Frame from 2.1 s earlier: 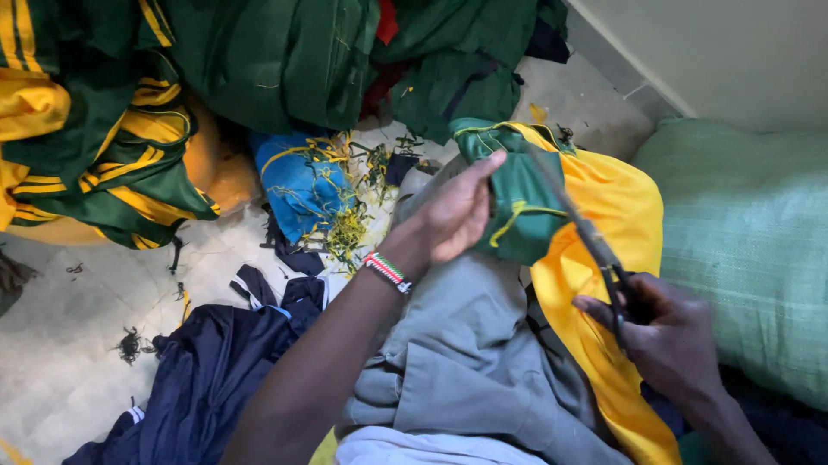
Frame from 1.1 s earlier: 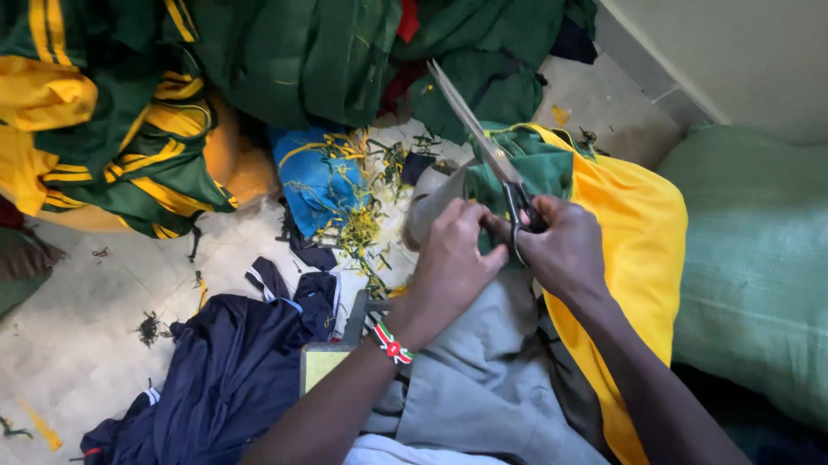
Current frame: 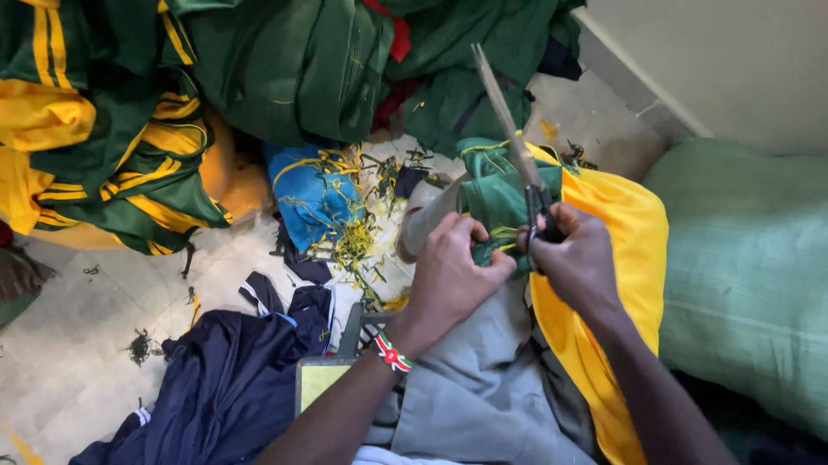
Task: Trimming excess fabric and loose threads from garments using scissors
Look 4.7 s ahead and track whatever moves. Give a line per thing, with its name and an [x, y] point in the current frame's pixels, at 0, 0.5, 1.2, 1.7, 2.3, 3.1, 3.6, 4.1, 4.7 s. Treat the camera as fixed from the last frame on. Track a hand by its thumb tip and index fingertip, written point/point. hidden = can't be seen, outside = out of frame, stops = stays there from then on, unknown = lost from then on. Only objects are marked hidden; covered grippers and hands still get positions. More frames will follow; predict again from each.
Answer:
large metal scissors with black handles: [524, 161] [565, 208] [584, 283] [612, 263] [538, 201] [578, 190] [603, 179] [622, 161] [624, 163]
yellow jersey with green sleeves and collar: [602, 243] [592, 249] [599, 256] [589, 261] [592, 254] [610, 280] [605, 285] [596, 287] [587, 288]
left hand: [501, 256]/[483, 244] [474, 242]/[480, 236] [477, 246]/[480, 249] [384, 232]/[389, 220] [509, 252]/[492, 249] [529, 233]/[567, 194] [525, 223]/[550, 211] [512, 227]/[545, 190] [534, 252]/[550, 235]
right hand: [520, 236]/[534, 234] [583, 282]/[620, 281] [640, 365]/[671, 345] [619, 344]/[668, 341] [522, 272]/[550, 270] [553, 260]/[571, 252] [570, 242]/[586, 240] [577, 229]/[594, 229] [583, 229]/[597, 225]

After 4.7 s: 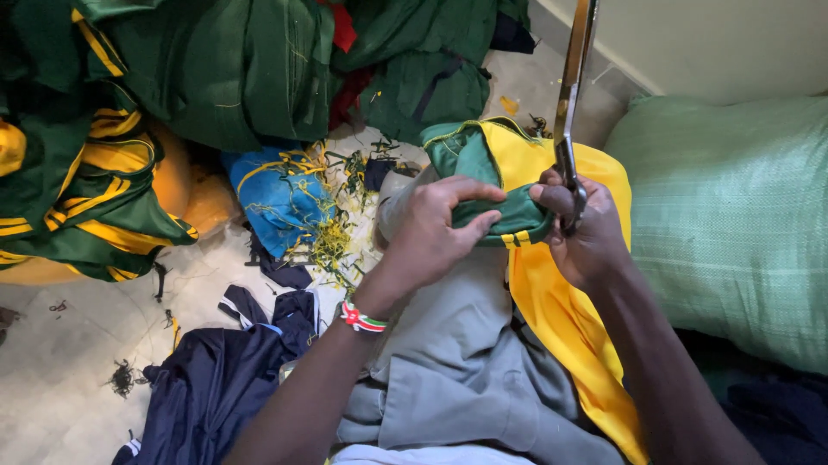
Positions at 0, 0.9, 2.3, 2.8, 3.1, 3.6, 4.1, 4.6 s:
large metal scissors with black handles: [565, 119] [567, 182] [508, 115] [548, 155] [560, 228] [563, 270] [566, 261] [531, 241]
yellow jersey with green sleeves and collar: [550, 248] [547, 230] [551, 232] [542, 210] [537, 206] [542, 211] stops
left hand: [491, 219]/[504, 200] [450, 185]/[455, 180] [432, 204]/[433, 188] [450, 153]/[456, 153] [440, 192]/[437, 134] [428, 146]/[428, 135] [446, 192]/[447, 146] [460, 210]/[446, 165]
right hand: [536, 190]/[550, 184] [561, 269]/[602, 258] [484, 192]/[518, 191] [510, 248]/[538, 239] [558, 309]/[602, 303] [576, 354]/[618, 347] [570, 345]/[617, 339] [529, 324]/[583, 297]

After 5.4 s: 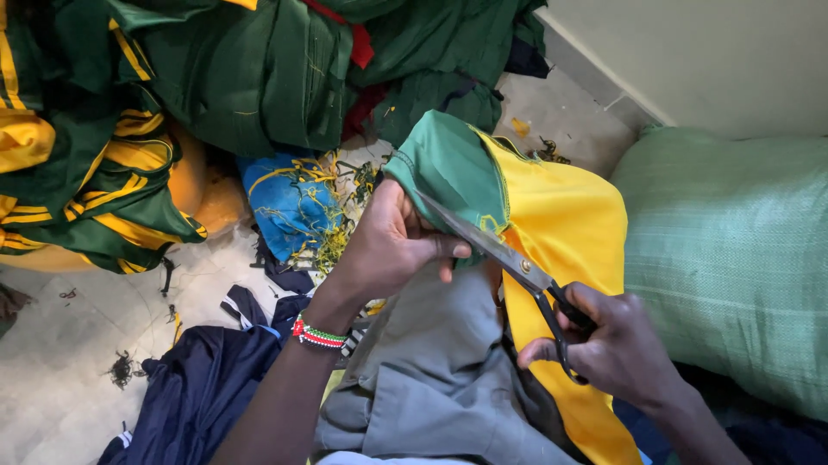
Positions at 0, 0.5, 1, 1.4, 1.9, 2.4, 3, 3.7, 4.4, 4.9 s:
large metal scissors with black handles: [524, 267] [522, 259] [522, 260] [522, 263] [530, 267] [533, 268] [543, 276] [549, 280] stops
left hand: [461, 248]/[450, 197] [473, 258]/[459, 211] [466, 231]/[459, 183] [477, 256]/[466, 205] [470, 236]/[470, 178] [487, 261]/[479, 212] [481, 238]/[478, 193] [471, 244]/[495, 203] [493, 269]/[481, 226] [494, 256]/[490, 228]
right hand: [519, 365]/[577, 340] [516, 353]/[572, 330] [511, 348]/[563, 330] [511, 361]/[566, 332] [521, 354]/[573, 339] [520, 363]/[575, 339] [526, 364]/[582, 348] [538, 371]/[596, 356] [540, 370]/[595, 353] [547, 367]/[602, 351]

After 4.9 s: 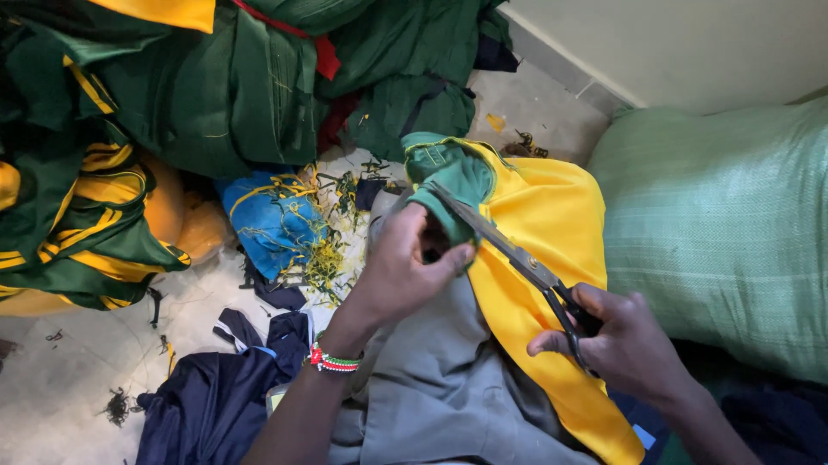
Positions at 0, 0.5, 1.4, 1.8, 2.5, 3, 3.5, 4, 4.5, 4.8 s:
large metal scissors with black handles: [530, 266] [522, 275] [535, 291] [561, 289] [519, 152] [516, 150] [514, 148] [498, 147] stops
yellow jersey with green sleeves and collar: [537, 236] [535, 237] [530, 238] [521, 243] [493, 273] [486, 263] [481, 266] [473, 270] [470, 269] [466, 267]
left hand: [466, 252]/[461, 224] [474, 264]/[466, 214] [376, 204]/[363, 165] [386, 238]/[399, 234] [472, 204]/[467, 185] [450, 192]/[442, 192] [391, 214]/[393, 215] [441, 196]/[428, 184] [415, 169]/[416, 166] [382, 145]/[385, 142]
right hand: [532, 357]/[584, 336] [518, 372]/[577, 347] [531, 367]/[580, 364] [564, 370]/[573, 363] [506, 210]/[538, 213] [512, 212]/[533, 208] [505, 208]/[527, 207] [491, 205]/[516, 207] stops

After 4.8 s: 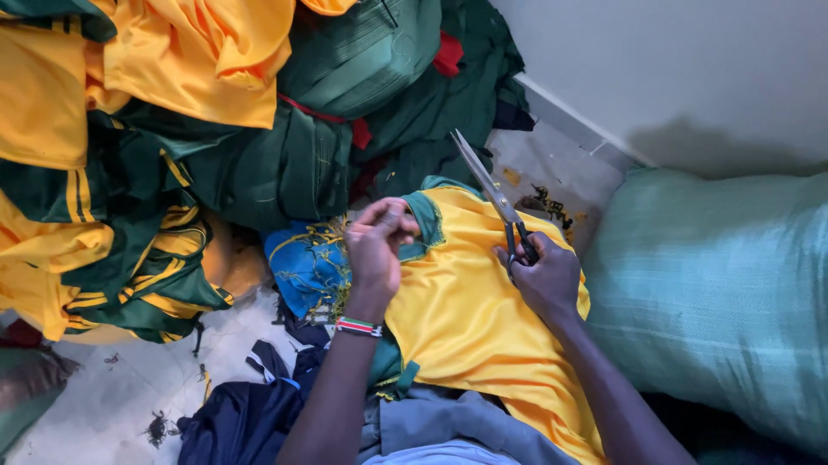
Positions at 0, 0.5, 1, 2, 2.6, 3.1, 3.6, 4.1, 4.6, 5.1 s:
large metal scissors with black handles: [502, 205] [511, 206] [516, 208] [524, 209] [599, 262] [579, 250] [584, 251] [589, 256] [576, 249] [539, 247]
yellow jersey with green sleeves and collar: [470, 310] [464, 312] [471, 312] [482, 318] [529, 340] [524, 321] [537, 329] [534, 363] [493, 338] [483, 350]
left hand: [398, 204]/[401, 202] [228, 222]/[228, 219] [417, 174]/[404, 170] [495, 218]/[471, 193] [514, 306]/[501, 244] [507, 282]/[488, 223] [489, 272]/[484, 242] [509, 335]/[513, 326] [440, 325]/[443, 307] [443, 334]/[444, 319]
right hand: [497, 254]/[519, 258] [500, 253]/[523, 259] [505, 254]/[528, 262] [511, 255]/[530, 259] [582, 312]/[599, 316] [567, 302]/[584, 312] [560, 296]/[575, 309] [565, 299]/[568, 306] [553, 283]/[560, 293] [518, 282]/[526, 294]

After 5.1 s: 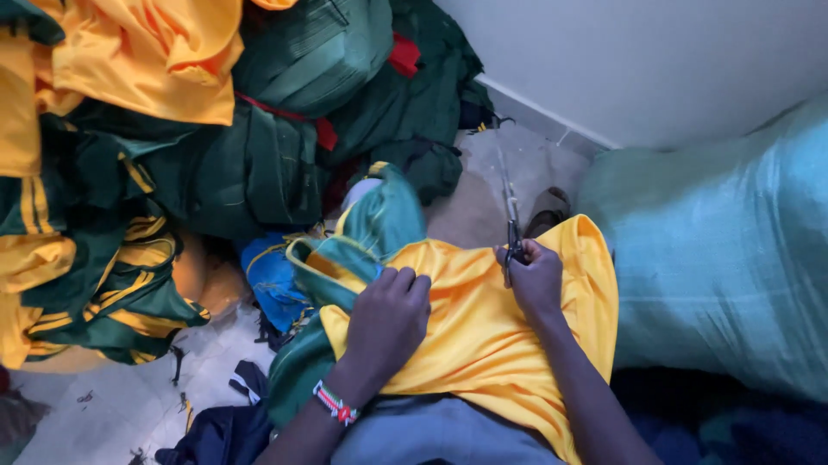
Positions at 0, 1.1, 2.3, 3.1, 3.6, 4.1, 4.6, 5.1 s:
large metal scissors with black handles: [512, 217] [471, 222] [490, 241] [526, 250] [553, 258] [523, 254] [491, 252] [514, 259]
yellow jersey with green sleeves and collar: [468, 323] [454, 313] [463, 310] [476, 320] [472, 317] [452, 318] [452, 318] [453, 301]
left hand: [423, 299]/[423, 284] [359, 217]/[359, 216] [341, 222]/[343, 212] [246, 172]/[244, 170] [197, 135]/[199, 134] [179, 135]/[184, 133] [393, 269]/[387, 251] [398, 277]/[403, 276]
right hand: [496, 253]/[504, 263] [466, 266]/[479, 271] [527, 288]/[560, 274] [563, 307]/[605, 286] [580, 318]/[631, 309] [551, 304]/[583, 297] [499, 314]/[532, 310] [530, 325]/[563, 323]

